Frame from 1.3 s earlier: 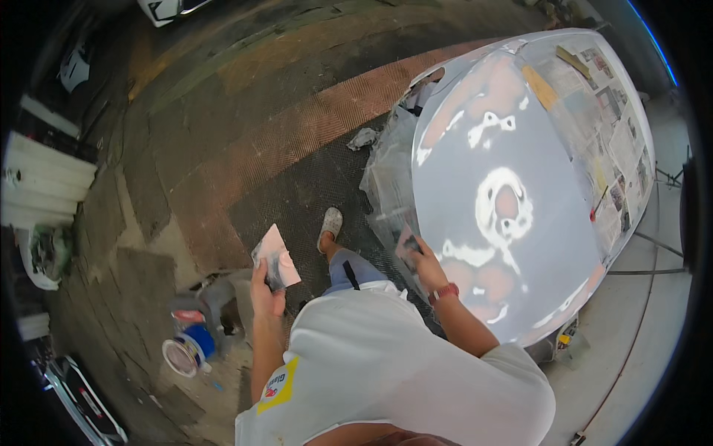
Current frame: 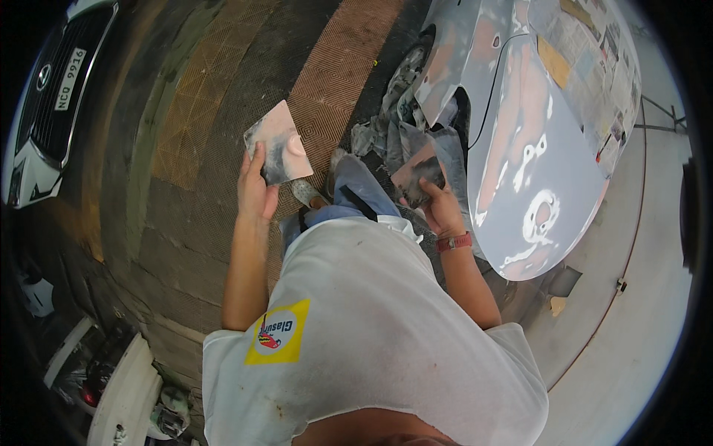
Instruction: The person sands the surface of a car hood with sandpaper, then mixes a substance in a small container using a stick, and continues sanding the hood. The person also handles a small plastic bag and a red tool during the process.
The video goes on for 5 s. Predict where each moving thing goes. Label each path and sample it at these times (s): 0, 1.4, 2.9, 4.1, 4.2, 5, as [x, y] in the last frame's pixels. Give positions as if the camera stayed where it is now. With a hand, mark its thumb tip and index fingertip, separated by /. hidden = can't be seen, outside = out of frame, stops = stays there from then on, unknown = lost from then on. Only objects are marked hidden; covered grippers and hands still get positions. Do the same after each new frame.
metal putty spreader with pink filler: [278, 144] outside outside outside stops
metal putty spreader with pink edge: [419, 176] [442, 48] [417, 67] [434, 66] [434, 66] [424, 59]
left hand: [257, 143]/[265, 135] outside outside outside stops
right hand: [422, 181]/[427, 158] [450, 49]/[447, 49] [415, 54]/[428, 61] [427, 51]/[442, 58] [429, 53]/[443, 59] [419, 46]/[433, 53]

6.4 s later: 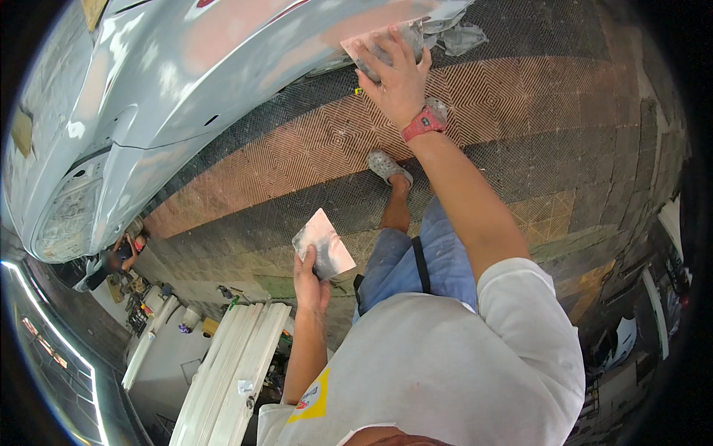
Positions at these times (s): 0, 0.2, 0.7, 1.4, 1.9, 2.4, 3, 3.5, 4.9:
metal putty spreader with pink filler: [323, 245] [322, 245] [325, 241] [332, 239] [335, 238] [331, 234] [333, 234] [328, 239] [335, 236]
metal putty spreader with pink edge: [383, 49] [402, 52] [406, 36] [393, 45] [424, 20] [430, 52] [376, 48] [374, 86] [403, 57]
left hand: [310, 247]/[309, 237] [309, 247]/[309, 237] [312, 242]/[312, 233] [318, 239]/[318, 230] [320, 239]/[318, 230] [317, 235]/[316, 226] [320, 235]/[318, 225] [316, 240]/[314, 230] [324, 234]/[321, 229]
right hand: [363, 72]/[357, 47] [382, 74]/[379, 49] [383, 56]/[384, 29] [374, 67]/[370, 40] [409, 38]/[416, 7] [420, 61]/[426, 38] [355, 55]/[376, 30] [350, 101]/[360, 75] [390, 56]/[404, 30]

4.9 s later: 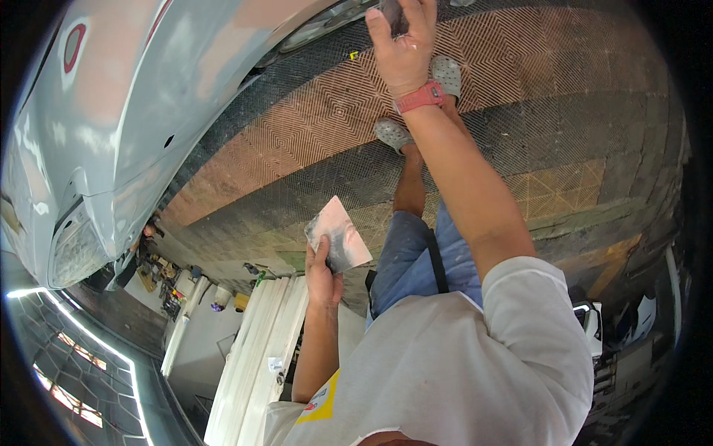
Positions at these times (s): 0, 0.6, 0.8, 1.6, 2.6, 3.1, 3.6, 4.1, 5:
metal putty spreader with pink filler: [338, 235] [337, 236] [337, 236] [335, 237] [339, 238] [340, 238] [339, 236] [338, 234] [324, 247]
metal putty spreader with pink edge: [391, 13] [325, 27] [335, 31] [317, 22] [306, 42] [371, 26] [305, 41] [316, 55] [375, 130]
right hand: [373, 14]/outside [301, 52]/[296, 26] [313, 62]/[304, 41] [314, 33]/[300, 29] [286, 60]/[279, 34] [344, 37]/[365, 7] [285, 60]/[287, 28] [302, 76]/[302, 49] [379, 133]/[371, 105]

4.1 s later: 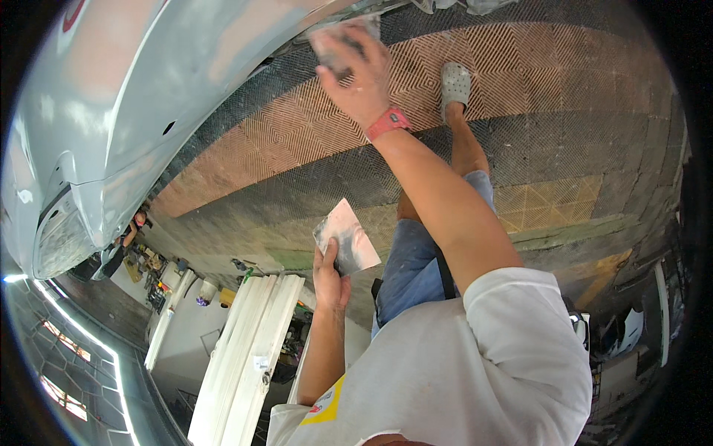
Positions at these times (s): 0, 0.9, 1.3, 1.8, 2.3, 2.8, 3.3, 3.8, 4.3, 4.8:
metal putty spreader with pink filler: [345, 237] [334, 251] [373, 287] hidden hidden hidden hidden hidden hidden hidden
metal putty spreader with pink edge: [344, 47] [404, 133] [452, 362] hidden hidden hidden hidden hidden hidden hidden
left hand: [333, 240]/[331, 229] [317, 258]/[314, 237] [350, 314]/[341, 249] unknown
right hand: [325, 67]/[330, 38] [409, 137]/[401, 106] [471, 358]/[455, 373] unknown

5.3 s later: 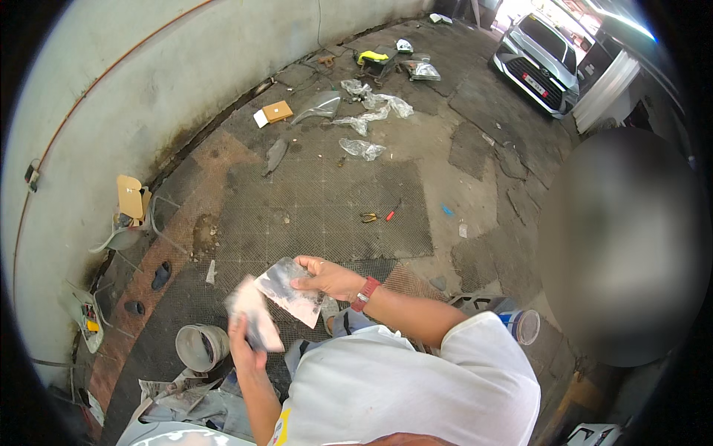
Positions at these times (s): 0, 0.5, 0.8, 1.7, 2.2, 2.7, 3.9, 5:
metal putty spreader with pink filler: [254, 314] [166, 212] [150, 167] [142, 107] [134, 113] [113, 128] [140, 94] [137, 98]
metal putty spreader with pink edge: [292, 290] [220, 192] [184, 151] [144, 92] [160, 81] [180, 70] [154, 80] [155, 89]
left hand: [238, 315]/[240, 304] [169, 213]/[164, 214] [153, 166]/[158, 170] [148, 103]/[147, 106] [133, 110]/[136, 115] [112, 127]/[114, 130] [139, 92]/[137, 98] [137, 96]/[137, 101]
right hand: [292, 283]/[285, 272] [222, 185]/[225, 182] [185, 145]/[191, 144] [145, 91]/[147, 90] [160, 77]/[163, 77] [180, 66]/[183, 66] [152, 79]/[149, 84] [154, 83]/[156, 87]

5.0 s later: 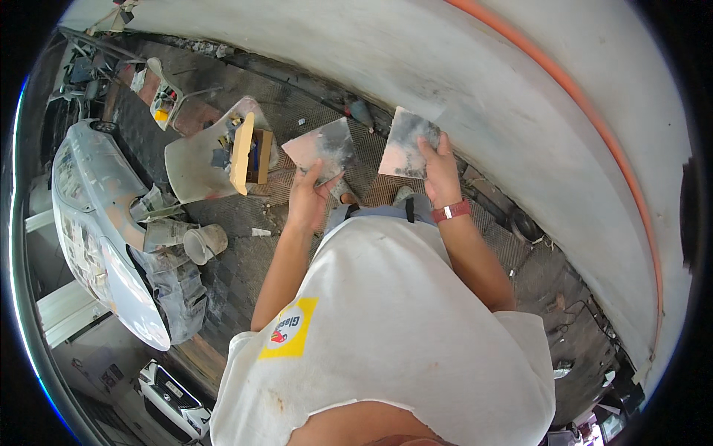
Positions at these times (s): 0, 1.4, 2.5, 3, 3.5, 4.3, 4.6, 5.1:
metal putty spreader with pink filler: [321, 151] [299, 206] [212, 322] [201, 322] [207, 325] [182, 315] [190, 328] [198, 328]
metal putty spreader with pink edge: [409, 144] [306, 171] [222, 300] [189, 291] [194, 312] [203, 318] [209, 291] [192, 292]
left hand: [317, 160]/[322, 149] [299, 203]/[307, 194] [217, 328]/[214, 317] [203, 324]/[204, 315] [206, 316]/[204, 309] [197, 331]/[199, 316] [195, 333]/[190, 336] [204, 331]/[198, 330]
right hand: [422, 137]/[431, 125] [315, 161]/[318, 139] [216, 291]/[222, 299] [187, 295]/[186, 287] [187, 313]/[185, 304] [195, 306]/[196, 301] [196, 283]/[196, 276] [179, 289]/[177, 274]

